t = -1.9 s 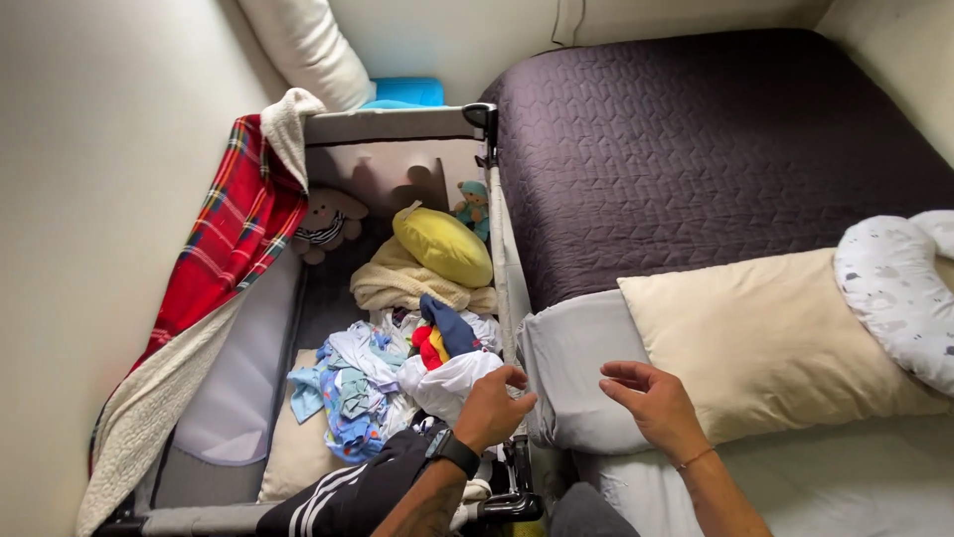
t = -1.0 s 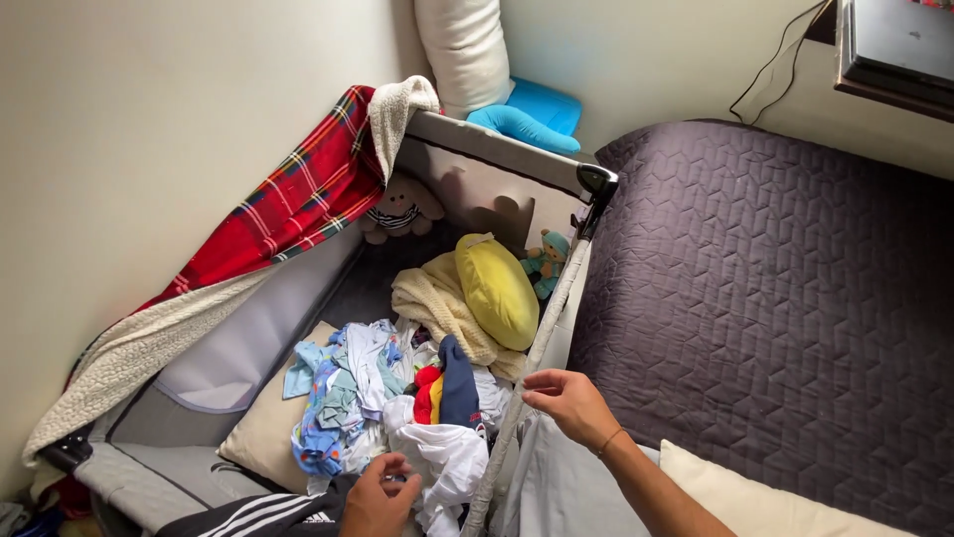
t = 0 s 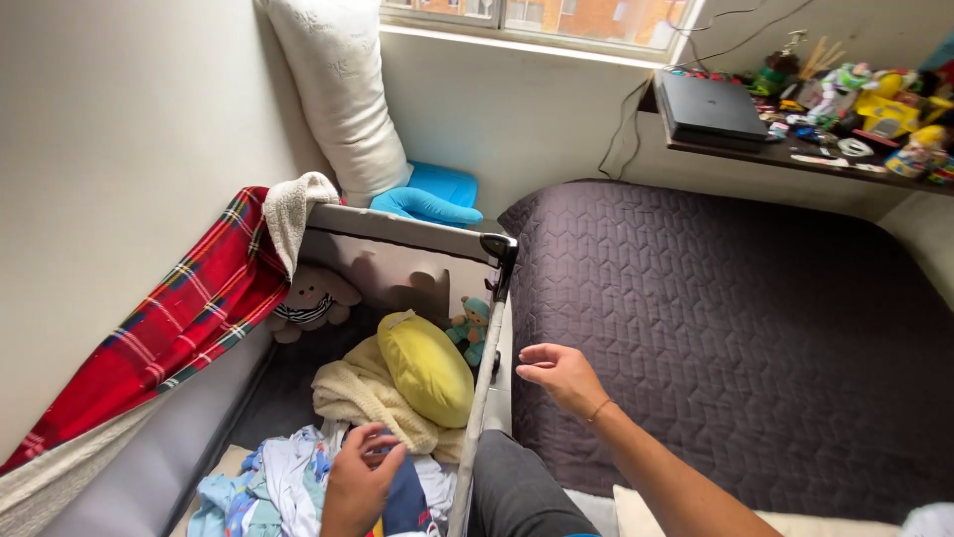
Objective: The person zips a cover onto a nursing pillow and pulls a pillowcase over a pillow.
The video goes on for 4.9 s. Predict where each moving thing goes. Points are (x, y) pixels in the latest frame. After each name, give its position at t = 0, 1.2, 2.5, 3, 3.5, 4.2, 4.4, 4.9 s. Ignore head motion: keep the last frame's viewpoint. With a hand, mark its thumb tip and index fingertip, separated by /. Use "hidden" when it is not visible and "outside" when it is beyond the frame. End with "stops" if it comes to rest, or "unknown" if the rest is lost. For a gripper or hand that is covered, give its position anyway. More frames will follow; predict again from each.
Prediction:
white zippered pillow cover: (340, 92) (340, 92) (340, 92) (340, 92) (340, 92) (334, 103) (325, 75) (265, 104)
left hand: (401, 447)/(386, 429) (517, 236)/(515, 239) (437, 208)/(435, 210) (423, 144)/(415, 148) (399, 119)/(391, 122) (391, 154)/(384, 160) (390, 122)/(381, 131) (407, 97)/(397, 141)
right hand: (519, 370)/(519, 358) (573, 212)/(570, 215) (452, 154)/(449, 153) (421, 78)/(414, 78) (360, 2)/outside (323, 60)/(318, 53) (309, 20)/(319, 16) unknown

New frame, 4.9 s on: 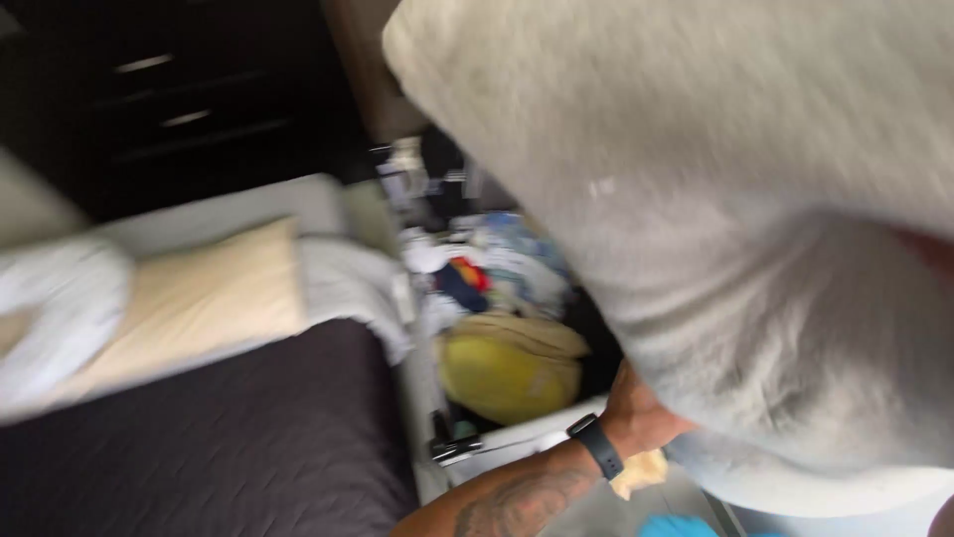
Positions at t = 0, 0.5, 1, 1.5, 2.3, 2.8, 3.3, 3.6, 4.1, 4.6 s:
white zippered pillow cover: (730, 239) (101, 238) (192, 441) (237, 459) (206, 482) (197, 517) (183, 522) (190, 525) (219, 526) (236, 528)
left hand: (632, 396)/(560, 305) (210, 334)/(158, 332) (162, 436)/(92, 492) (179, 517)/(187, 521) outside (262, 474)/(255, 483) (277, 441)/(252, 461) (265, 462)/(265, 466) (325, 501)/(327, 501) (395, 493)/(396, 494)

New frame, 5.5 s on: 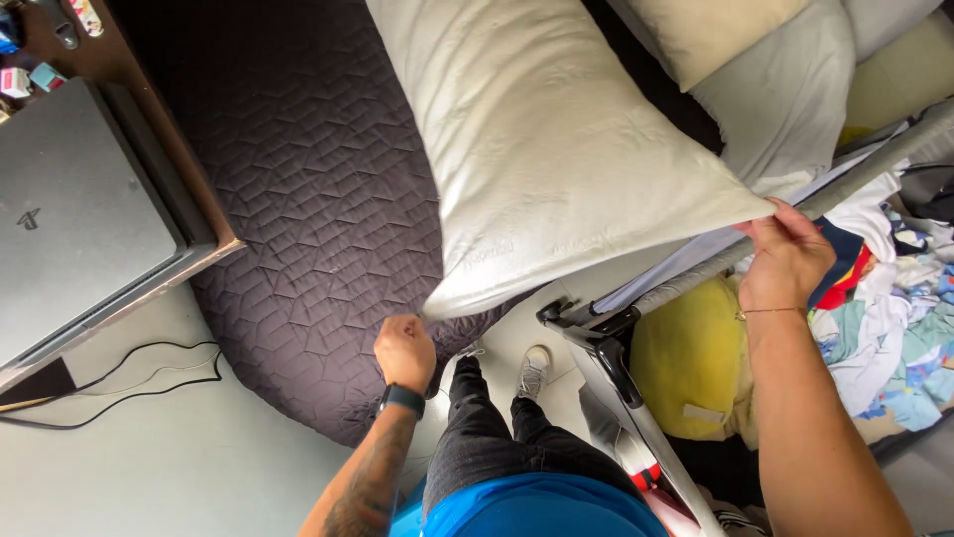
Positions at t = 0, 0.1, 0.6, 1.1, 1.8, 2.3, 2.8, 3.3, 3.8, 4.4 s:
white zippered pillow cover: (544, 149) (533, 152) (499, 134) (514, 113) (556, 107) outside (521, 20) (448, 99) (477, 53) outside
pinkish-white inner pillow: hidden hidden (533, 284) (529, 283) (509, 240) (417, 189) (442, 210) (529, 104) (655, 178) (623, 177)
left hand: (411, 327)/(424, 334) (437, 331)/(438, 337) (448, 272)/(456, 260) (524, 251)/(519, 244) (396, 146)/(402, 142) (603, 135)/(655, 59) (696, 168)/(678, 177) outside (578, 53)/(575, 53) (634, 55)/(618, 5)
right hand: (756, 206)/(767, 200) (721, 218)/(724, 205) (665, 223)/(679, 211) (544, 252)/(541, 283) (568, 254)/(597, 219) (425, 173)/(440, 161) (434, 212)/(461, 223) (517, 294)/(567, 290) (646, 162)/(698, 128) (607, 94)/(643, 101)

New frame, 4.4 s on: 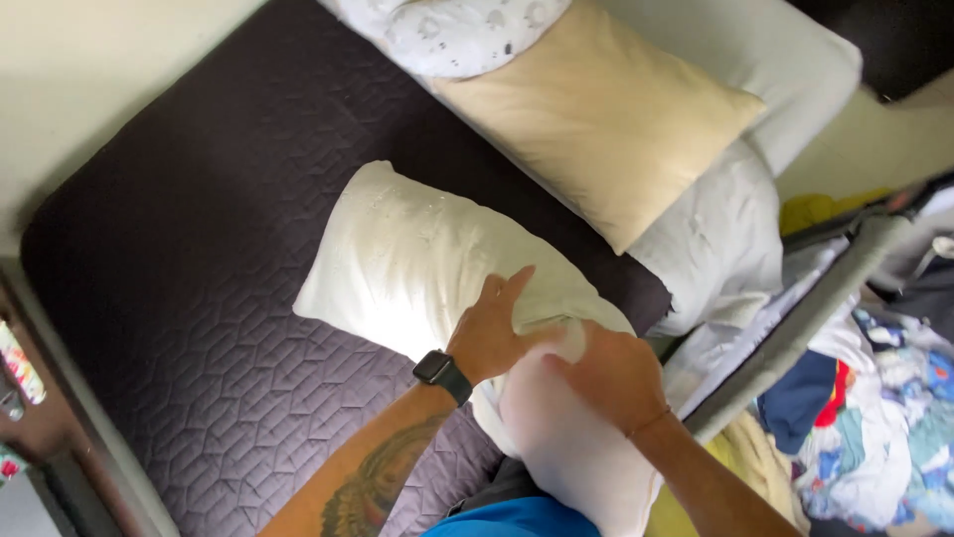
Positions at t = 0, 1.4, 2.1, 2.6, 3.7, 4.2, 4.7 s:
white zippered pillow cover: (425, 261) (391, 226) (377, 215) (336, 279) (336, 307) (354, 325) (366, 303)
pinkish-white inner pillow: (574, 440) (608, 216) (588, 160) (592, 282) (602, 284) (581, 287) (578, 250)
left hand: (554, 337)/(532, 272) (509, 274)/(497, 262) (537, 276)/(489, 277) (346, 340)/(338, 329) (427, 280)/(434, 240) (357, 317)/(346, 301) (451, 331)/(407, 357)
right hand: (540, 359)/(579, 338) (615, 183)/(652, 138) (586, 235)/(571, 208) (720, 256)/(711, 217) (467, 285)/(494, 272) (595, 290)/(619, 275) (471, 344)/(457, 314)

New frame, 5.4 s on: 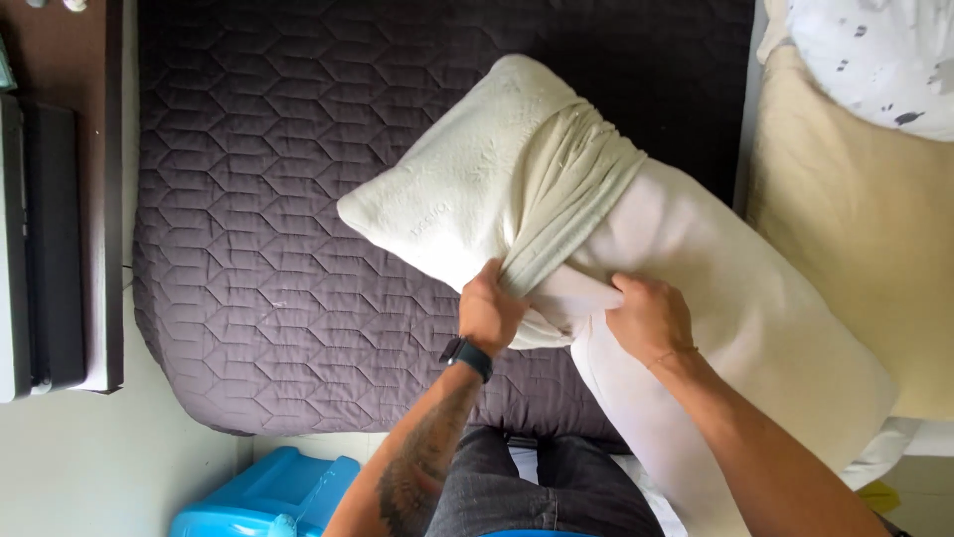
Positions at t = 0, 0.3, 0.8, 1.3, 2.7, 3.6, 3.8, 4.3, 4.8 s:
white zippered pillow cover: (492, 186) (519, 194) (499, 208) (501, 167) (572, 403) outside outside outside (582, 519)
pinkish-white inner pillow: (715, 328) (730, 355) (638, 380) (605, 351) outside stops
left hand: (530, 303)/(512, 266) (482, 304)/(469, 288) (341, 205)/(340, 195) (461, 227)/(419, 170) (514, 233)/(551, 48) (686, 523)/(743, 405) outside/(870, 519) outside/(685, 484) outside/(725, 416)
right hand: (610, 302)/(625, 306) (676, 408)/(693, 402) (637, 492)/(633, 481) (582, 239)/(632, 210) (804, 253)/(871, 114) outside outside/(890, 403) outside (558, 534)/(597, 469)

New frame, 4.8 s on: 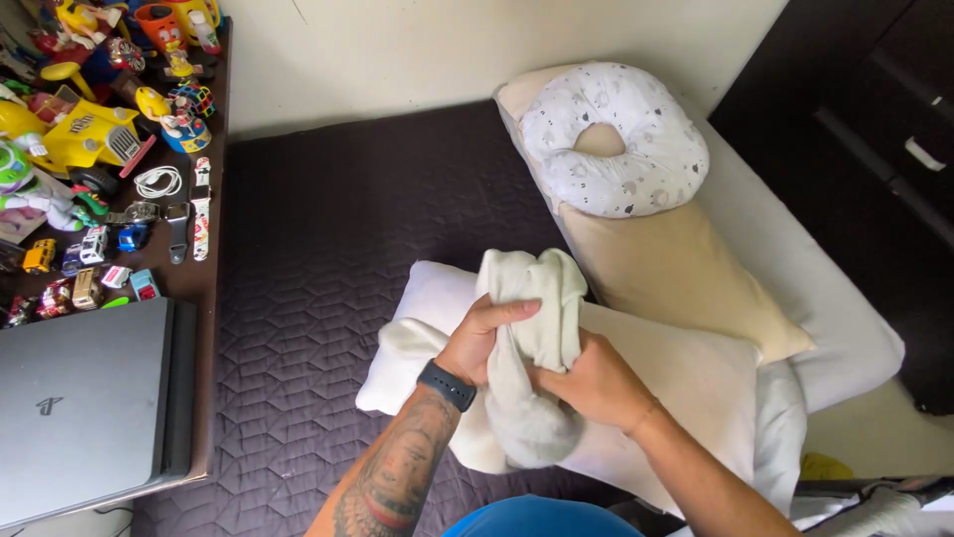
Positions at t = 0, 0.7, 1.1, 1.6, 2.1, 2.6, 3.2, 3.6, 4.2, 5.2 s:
white zippered pillow cover: (525, 358) (570, 317) (526, 348) (566, 358) (531, 348) (535, 333) (528, 319) (593, 315) (501, 185) (505, 349)
left hand: (548, 308)/(550, 280) (436, 327)/(423, 316) (547, 333)/(546, 293) (470, 302)/(470, 286) (468, 278)/(461, 251) (397, 265)/(410, 248) (359, 206)/(308, 243) (348, 177)/(334, 206) (156, 1)/(143, 40) (367, 431)/(380, 415)
right hand: (517, 370)/(527, 345) (745, 227)/(693, 229) (541, 355)/(553, 334) (620, 288)/(644, 217) (591, 247)/(584, 229) (627, 224)/(612, 208) (716, 174)/(720, 181) (814, 147)/(799, 185) (691, 181)/(695, 187) (655, 397)/(632, 362)

